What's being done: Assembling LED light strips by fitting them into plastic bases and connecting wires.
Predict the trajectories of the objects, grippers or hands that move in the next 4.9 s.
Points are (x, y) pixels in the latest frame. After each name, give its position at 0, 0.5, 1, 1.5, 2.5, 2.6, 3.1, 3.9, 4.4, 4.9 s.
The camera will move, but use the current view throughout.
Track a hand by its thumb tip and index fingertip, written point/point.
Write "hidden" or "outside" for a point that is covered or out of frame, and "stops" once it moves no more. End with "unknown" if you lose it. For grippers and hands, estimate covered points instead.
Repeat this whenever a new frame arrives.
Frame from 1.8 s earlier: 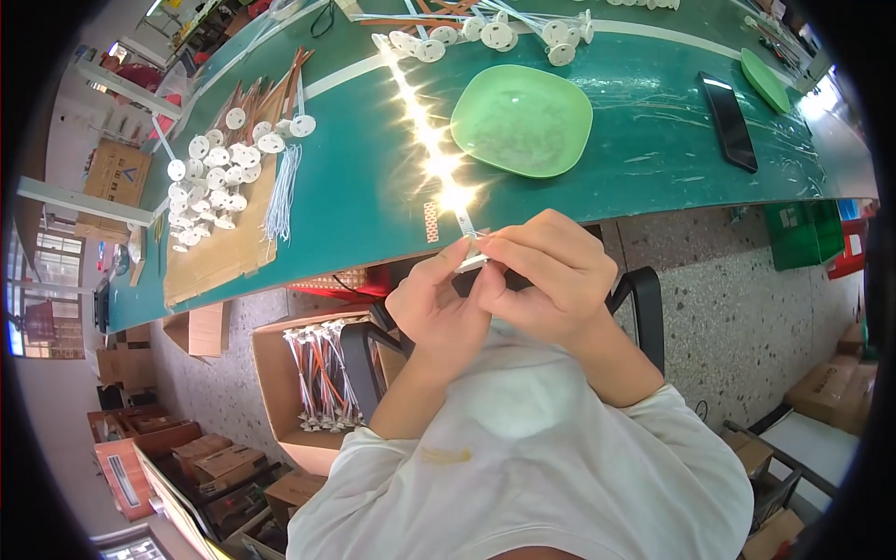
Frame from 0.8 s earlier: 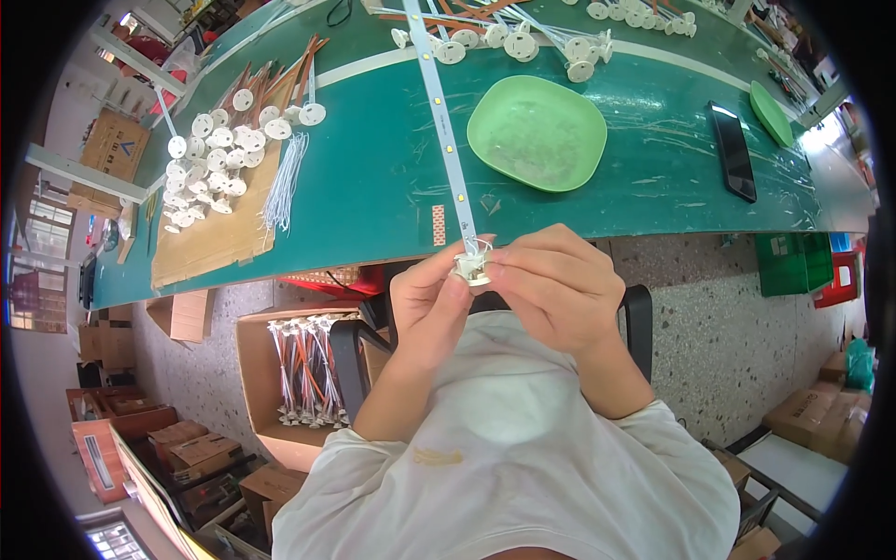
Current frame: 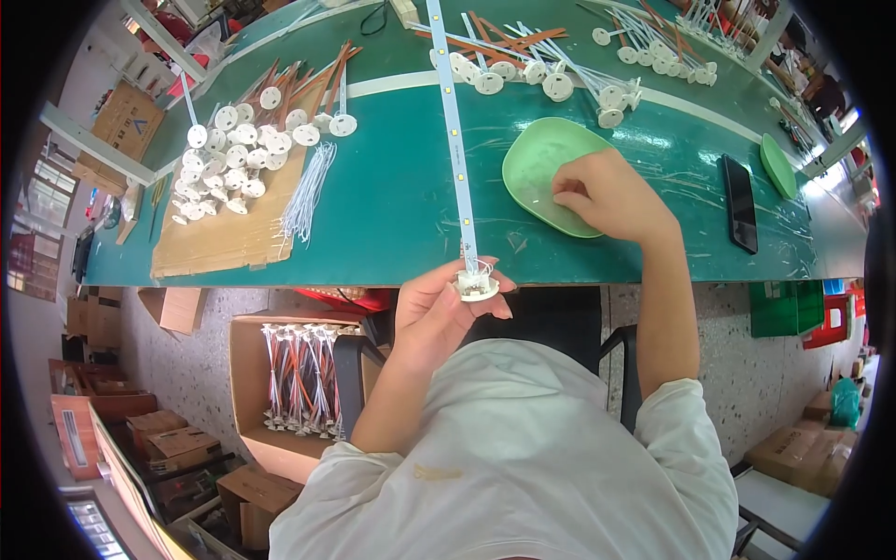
LED strip with round white base: (455, 154) (460, 143) (431, 158) (430, 166) (402, 228) (401, 226) (437, 243) (365, 117) hidden hidden
left hand: (446, 286)/(487, 255) (449, 280)/(487, 253) (433, 253)/(479, 215) (420, 254)/(473, 212) (470, 300)/(469, 225) (471, 304)/(469, 229) (477, 314)/(478, 242) (374, 214)/(400, 190) (303, 93)/(278, 102) (523, 84)/(531, 63)
right hand: (569, 207)/(565, 192) (580, 197)/(569, 186) (533, 286)/(527, 275) (501, 317)/(506, 310) (528, 294)/(532, 290) (526, 297)/(533, 292) (512, 304)/(520, 301) (611, 225)/(619, 221) (653, 185)/(657, 168) (641, 196)/(645, 190)

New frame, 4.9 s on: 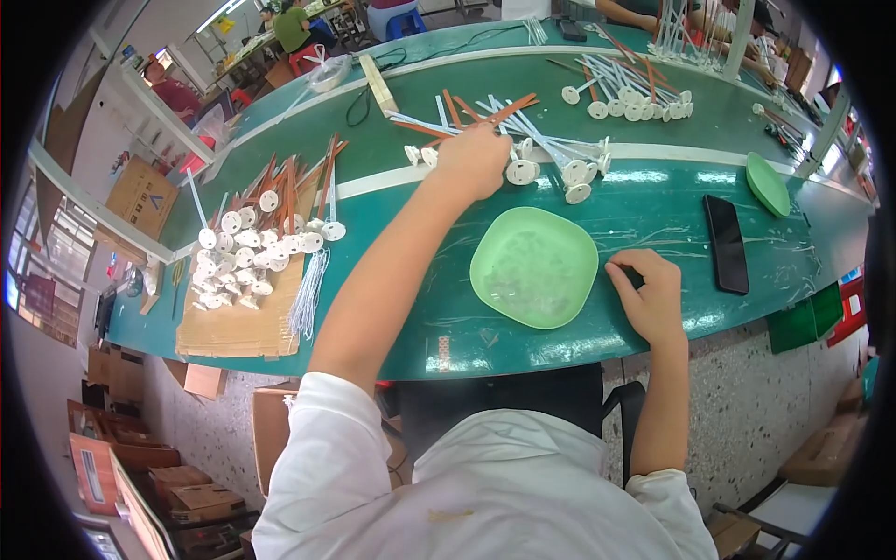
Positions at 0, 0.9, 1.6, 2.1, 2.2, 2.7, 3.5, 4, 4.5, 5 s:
LED strip with round white base: hidden (439, 306) (403, 279) (396, 269) (396, 269) (415, 297) (419, 217) (472, 306) (461, 318) (462, 314)
left hand: (494, 168)/(501, 143) (479, 391)/(488, 363) (451, 356)/(451, 310) (415, 321)/(436, 291) (416, 320)/(438, 292) (476, 360)/(460, 314) (513, 272)/(497, 246) (504, 374)/(498, 341) (504, 387)/(491, 355) (496, 382)/(469, 358)
right hand: (616, 267)/(619, 260) (497, 390)/(500, 384) (538, 286)/(540, 274) (574, 255)/(565, 247) (576, 259)/(565, 253) (532, 329)/(525, 323) (567, 308)/(570, 298) (529, 358)/(528, 355) (528, 372)/(532, 365) (533, 369)/(528, 359)

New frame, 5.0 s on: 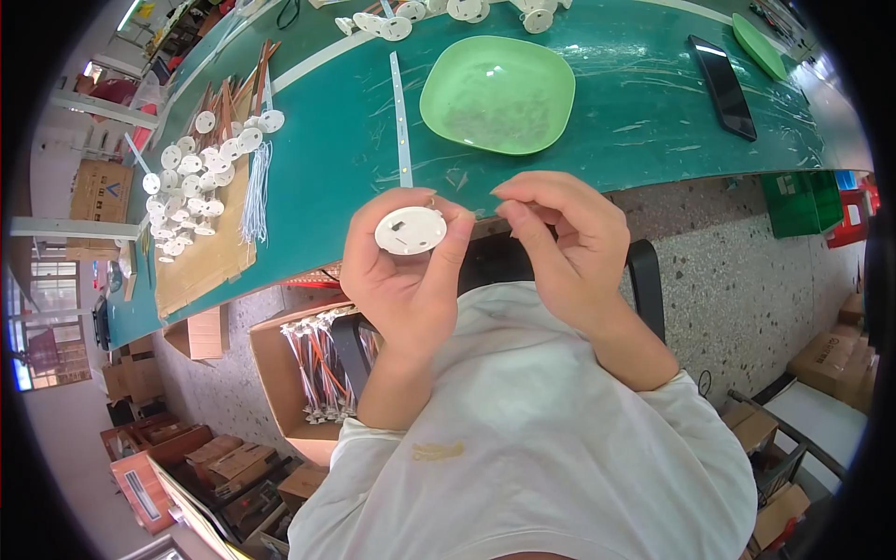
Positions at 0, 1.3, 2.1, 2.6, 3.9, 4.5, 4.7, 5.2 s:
LED strip with round white base: (402, 140) (414, 140) (372, 251) (294, 199) hidden hidden hidden hidden
LED strip with round white base: hidden hidden hidden hidden hidden (436, 13) (452, 63) (412, 126)
left hand: (467, 224)/(422, 193) (473, 235)/(428, 200) (483, 280)/(442, 201) (455, 221)/(347, 123) (357, 21)/outside (449, 75)/(450, 53) (475, 173)/(477, 134) (454, 274)/(478, 226)
right hand: (514, 204)/(504, 191) (504, 220)/(497, 217) (508, 247)/(505, 242) (489, 205)/(482, 195) (601, 102)/(596, 108) (603, 96)/(597, 85) (510, 155)/(510, 122) (481, 245)/(463, 235)

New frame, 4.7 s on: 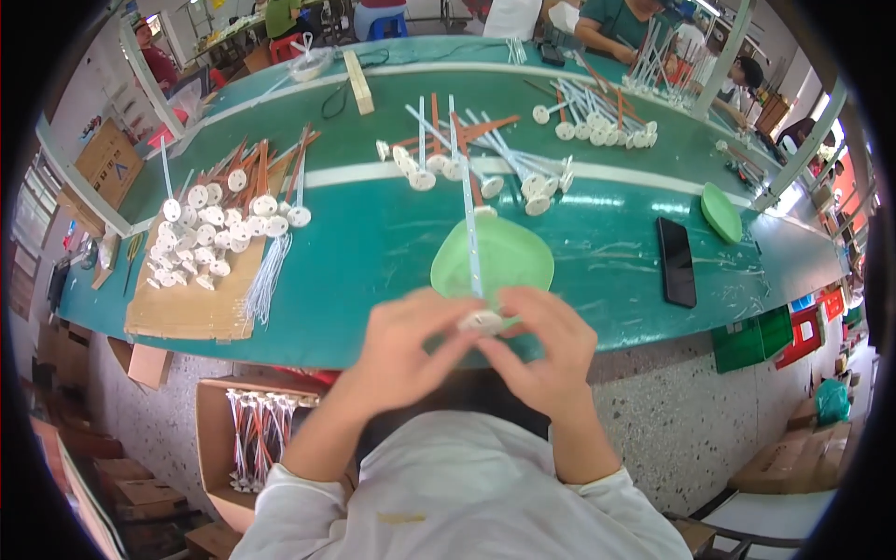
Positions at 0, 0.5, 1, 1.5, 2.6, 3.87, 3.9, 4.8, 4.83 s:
LED strip with round white base: (472, 245) (430, 287) (396, 263) (345, 216) (329, 233) (364, 342) (365, 341) (247, 167) (222, 163)
left hand: (467, 333)/(476, 306) (437, 403)/(458, 371) (409, 378)/(426, 345) (385, 311)/(395, 285) (397, 307)/(401, 272) (426, 402)/(422, 317) (426, 401)/(425, 319) (255, 197)/(270, 208) (244, 195)/(256, 208)
right hand: (495, 325)/(502, 303) (459, 386)/(452, 379) (437, 373)/(434, 360) (492, 288)/(486, 281) (485, 295)/(486, 288) (469, 377)/(473, 374) (470, 377)/(474, 373) (522, 289)/(527, 282) (534, 282)/(539, 275)

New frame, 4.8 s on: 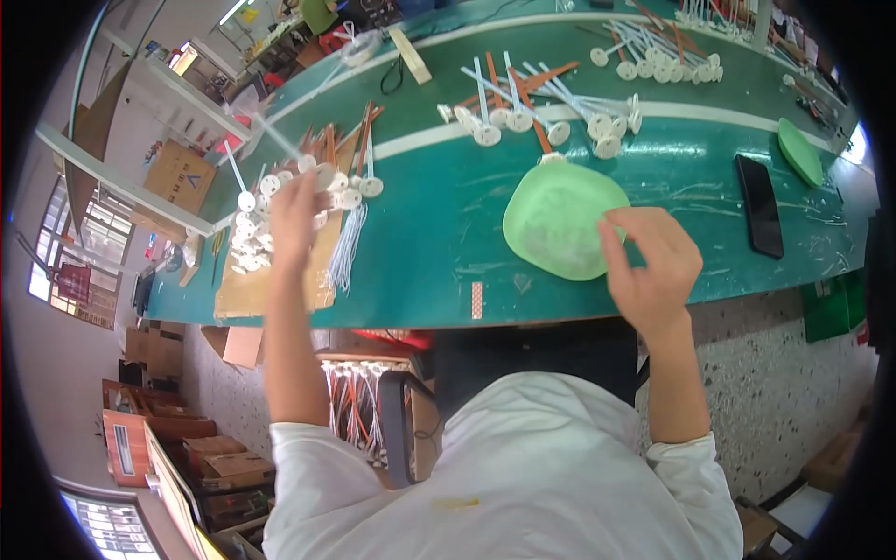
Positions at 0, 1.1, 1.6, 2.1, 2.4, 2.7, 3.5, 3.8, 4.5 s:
LED strip with round white base: (512, 90) (512, 83) (594, 142) (542, 203) (545, 212) (512, 182) (433, 156) (431, 154) (395, 223)
left hand: (317, 173)/(332, 184) (521, 123)/(519, 114) (561, 283)/(576, 269) (546, 347)/(582, 327) (530, 365)/(571, 360) (518, 349)/(565, 347) (465, 256)/(488, 239) (463, 258)/(487, 240) (412, 304)/(473, 240)
right hand: (611, 228)/(615, 221) (669, 201)/(676, 203) (594, 281)/(607, 255) (563, 359)/(568, 341) (560, 358)/(564, 352) (558, 357)/(549, 349) (579, 258)/(567, 249) (570, 235)/(566, 229) (547, 320)/(567, 300)

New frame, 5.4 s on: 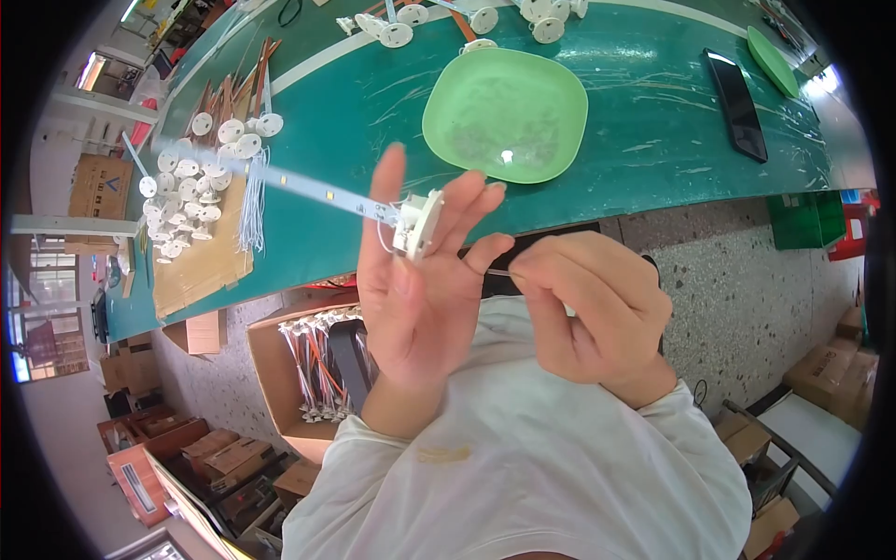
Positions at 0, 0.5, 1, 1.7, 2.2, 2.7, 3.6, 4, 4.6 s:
LED strip with round white base: (308, 189) (336, 220) (261, 174) hidden hidden hidden hidden hidden hidden
LED strip with round white base: outside outside outside outside outside outside (377, 129) (346, 123) (358, 131)
left hand: (380, 273)/(413, 159) (423, 281)/(439, 181) (375, 218)/(384, 149) (291, 58)/(281, 57) (497, 26)/(461, 24) (467, 115)/(463, 105) (427, 255)/(417, 249) (413, 225)/(403, 219) (416, 201)/(404, 196)
right hand: (528, 261)/(530, 260) (489, 247)/(484, 242) (429, 225)/(425, 209) (626, 116)/(627, 115) (612, 124)/(616, 127) (563, 150)/(576, 112) (472, 253)/(468, 243) (514, 146)/(504, 129) (521, 117)/(511, 112)

